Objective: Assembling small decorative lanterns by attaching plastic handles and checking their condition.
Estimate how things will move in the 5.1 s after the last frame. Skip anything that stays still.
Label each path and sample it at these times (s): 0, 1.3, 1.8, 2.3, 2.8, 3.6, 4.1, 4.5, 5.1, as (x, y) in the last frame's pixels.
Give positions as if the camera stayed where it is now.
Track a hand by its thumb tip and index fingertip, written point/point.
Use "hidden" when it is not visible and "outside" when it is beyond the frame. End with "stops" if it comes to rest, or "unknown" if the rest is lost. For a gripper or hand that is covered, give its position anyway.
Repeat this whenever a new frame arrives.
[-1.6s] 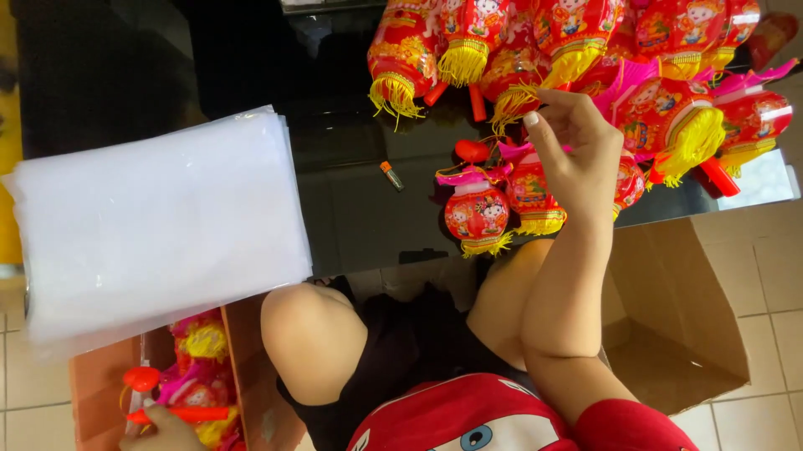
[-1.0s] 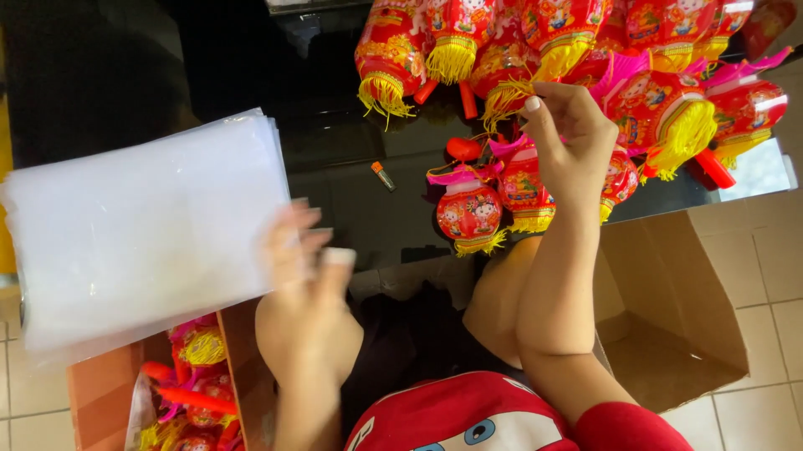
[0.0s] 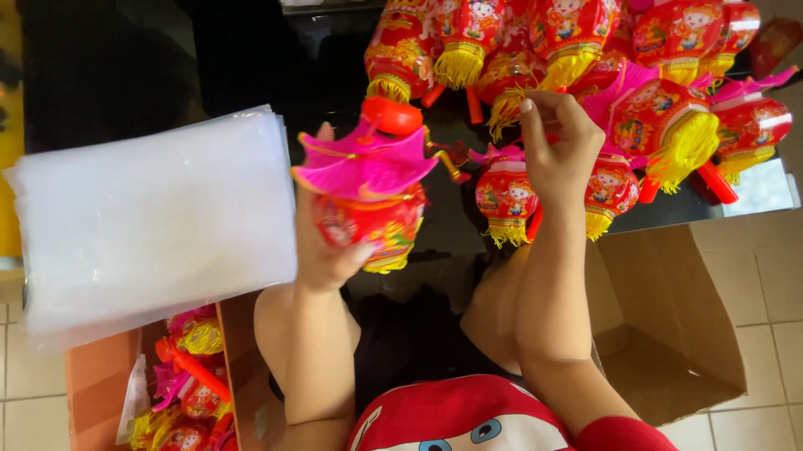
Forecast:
red lantern with pink top and yellow tassel: (368, 207) (255, 222) (291, 188) (228, 187) stops
red plastic handle tube: hidden (351, 206) (383, 175) (377, 169) (347, 163) (341, 159) (354, 159) (352, 155) (347, 155)
small black and orange battery: hidden (369, 205) (378, 202) (386, 199) (393, 197) hidden hidden hidden hidden
left hand: (392, 241)/(341, 136) (238, 185)/(249, 158) (322, 171)/(279, 163) (342, 124)/(374, 116) (307, 128)/(338, 121) (283, 130)/(314, 118) (281, 130)/(311, 116) (279, 130)/(307, 114) (274, 130)/(302, 114)
right hand: (526, 101)/(526, 94) (371, 212)/(335, 190) (373, 171)/(364, 167) (385, 160)/(366, 173) (360, 190)/(358, 204) (373, 173)/(365, 201) (369, 170)/(370, 187) (372, 165)/(366, 175) (364, 173)/(368, 152)

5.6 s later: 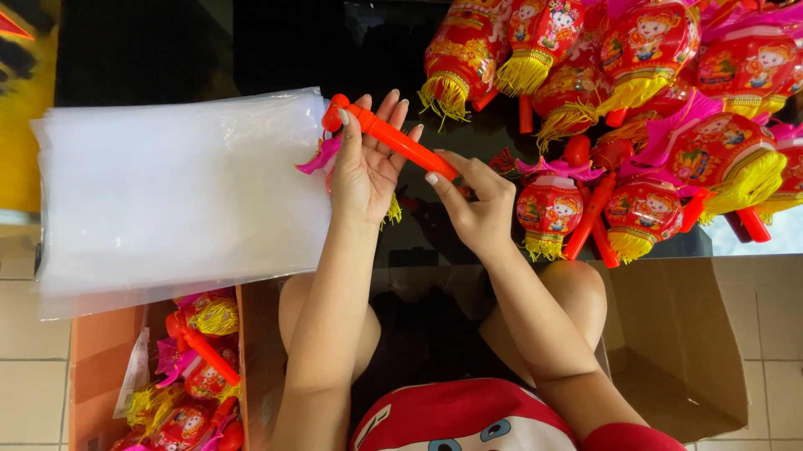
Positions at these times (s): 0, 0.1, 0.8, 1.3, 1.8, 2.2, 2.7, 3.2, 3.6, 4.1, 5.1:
red plastic handle tube: (412, 150) (410, 152) (410, 119) (466, 167) (431, 121) (431, 124) (416, 155) (412, 154) (418, 153) (421, 159) (432, 169)
small black and orange battery: (465, 190) (465, 192) (473, 156) (496, 141) hidden hidden hidden hidden hidden hidden hidden
left hand: (340, 115)/(367, 102) (332, 114)/(359, 102) (432, 156)/(427, 141) (471, 217)/(474, 195) (457, 183)/(457, 156) (400, 134)/(406, 112) (354, 121)/(379, 101) (368, 126)/(390, 108) (367, 124)/(387, 106) (369, 125)/(389, 107) (389, 132)/(407, 115)
right hand: (431, 172)/(436, 155) (433, 171)/(439, 151) (474, 148)/(465, 119) (507, 131)/(516, 125) (462, 149)/(454, 128) (444, 164)/(432, 143) (432, 174)/(432, 150) (450, 172)/(433, 161) (436, 173)/(440, 175) (425, 177)/(438, 157) (423, 178)/(437, 158)

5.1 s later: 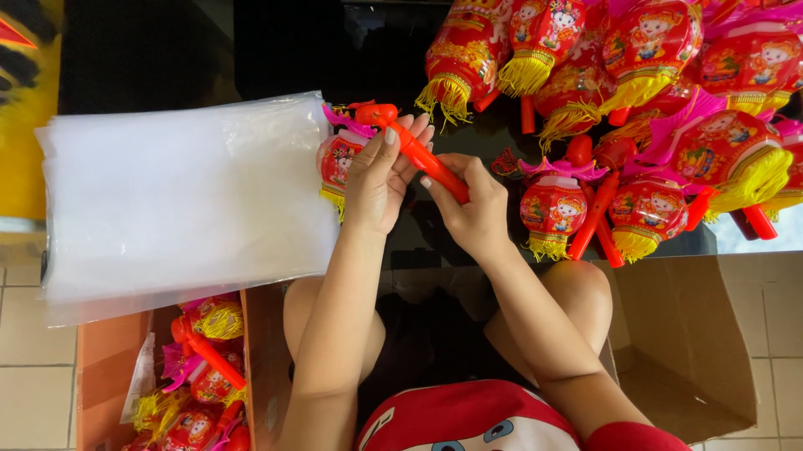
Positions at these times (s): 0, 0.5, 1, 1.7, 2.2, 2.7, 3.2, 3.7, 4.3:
red lantern with pink top and yellow tassel: (339, 160) (339, 160) (404, 146) (463, 149) (438, 150) (433, 147) stops
red plastic handle tube: (434, 169) (432, 175) (468, 176) (473, 197) (504, 159) (493, 158) stops
left hand: (390, 133)/(409, 116) (393, 135)/(416, 118) (435, 162)/(380, 99) (466, 179)/(419, 106) (470, 175)/(455, 129) (445, 151)/(433, 121) (405, 134)/(407, 118) (409, 138)/(411, 122) (406, 139)/(411, 124)
right hand: (425, 178)/(439, 159) (447, 164)/(426, 189) (471, 168)/(449, 156) (483, 187)/(452, 189) (524, 153)/(480, 164) (508, 149)/(472, 151) (504, 148)/(470, 159) stops

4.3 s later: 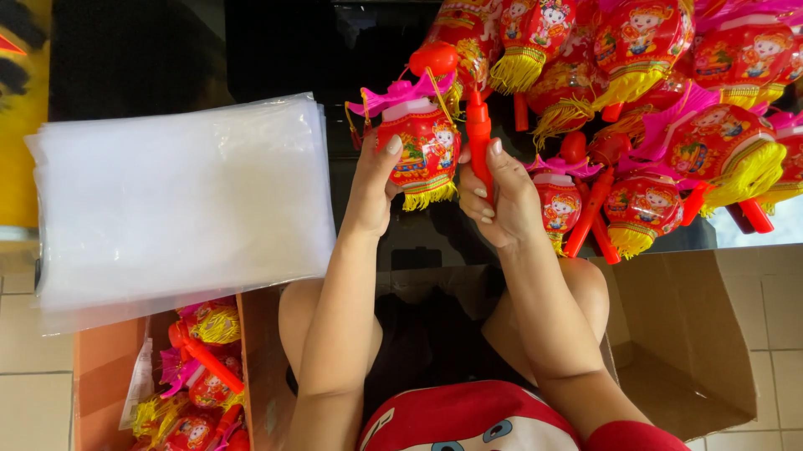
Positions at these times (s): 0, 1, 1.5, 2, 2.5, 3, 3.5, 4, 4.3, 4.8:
red lantern with pink top and yellow tassel: (418, 145) (414, 147) (417, 147) (381, 139) (341, 146) stops
red plastic handle tube: (479, 153) (478, 156) (475, 154) (470, 156) (420, 171) (409, 169) (405, 158) stops
left hand: (395, 139)/(401, 123) (392, 136)/(400, 119) (394, 138)/(402, 122) (386, 121)/(355, 128) (404, 130)/(395, 112) (376, 123)/(385, 110) (358, 121)/(370, 105) (354, 120)/(369, 103) stops
right hand: (494, 145)/(461, 157) (494, 144)/(459, 155) (492, 149)/(460, 163) (485, 141)/(449, 128) (432, 160)/(408, 145) (428, 173)/(404, 193) (445, 163)/(412, 184) (430, 172)/(423, 171) (426, 181)/(435, 148) (434, 167)/(419, 182)

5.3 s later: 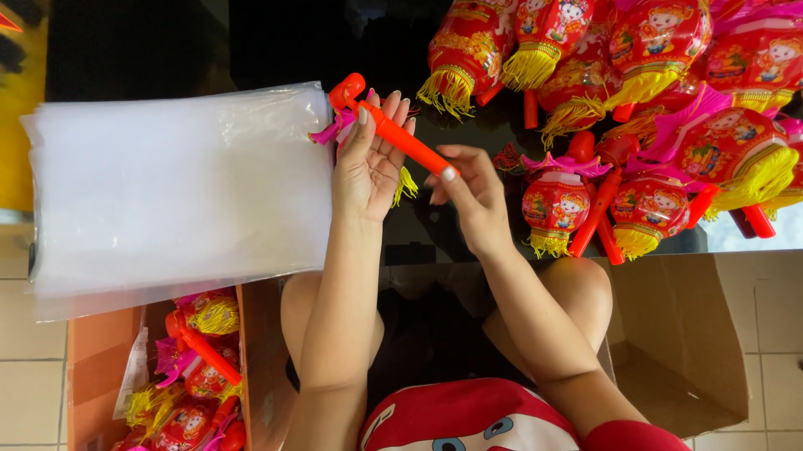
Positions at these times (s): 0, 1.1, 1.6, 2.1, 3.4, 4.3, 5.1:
red plastic handle tube: (414, 148) (418, 160) (400, 207) (483, 226) (460, 155) (430, 166) (425, 164)
small black and orange battery: hidden hidden (374, 165) (394, 177) (451, 183) stops
left hand: (364, 114)/(380, 96) (340, 109)/(361, 92) (338, 112)/(366, 100) (352, 109)/(380, 100) (370, 120)/(383, 113) (392, 132)/(393, 114) (393, 138)/(394, 112)
right hand: (441, 172)/(444, 156) (438, 181)/(449, 161) (422, 220)/(420, 210) (514, 188)/(503, 187) (498, 151)/(486, 154) (432, 164)/(454, 139) (468, 169)/(456, 160)

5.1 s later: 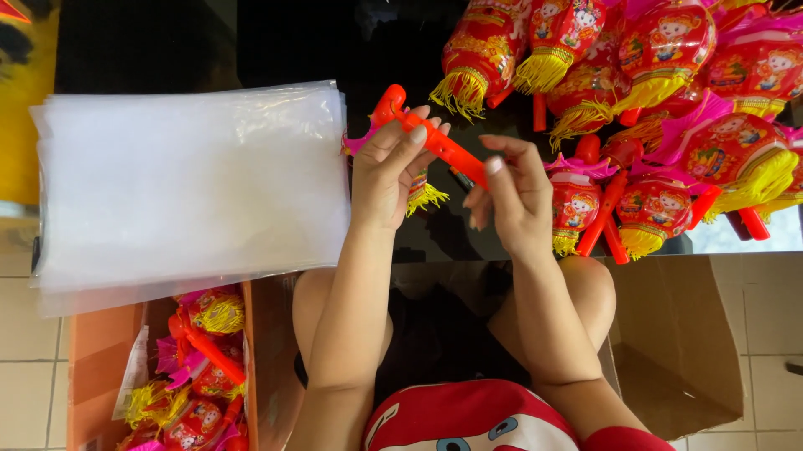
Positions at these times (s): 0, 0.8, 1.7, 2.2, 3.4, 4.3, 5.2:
red lantern with pink top and yellow tassel: (391, 160) (394, 163) (184, 357) (178, 403) (212, 408) stops
red plastic handle tube: (458, 157) (465, 158) (170, 301) (185, 365) (224, 365) stops
red lantern with pink top and red handle: (573, 203) (573, 203) (573, 203) (573, 203) (573, 193) (638, 275) (429, 160)
left hand: (422, 132)/(422, 107) (406, 149)/(370, 122) (210, 354)/(160, 350) (189, 388)/(171, 425) (508, 198)/(497, 158) (509, 227)/(478, 128) (369, 146)/(403, 134)
right hand: (494, 163)/(481, 155) (500, 157)/(475, 200) (222, 307)/(230, 316) (203, 382)/(226, 362) (546, 203)/(619, 168) (616, 328)/(708, 235) (414, 195)/(434, 132)

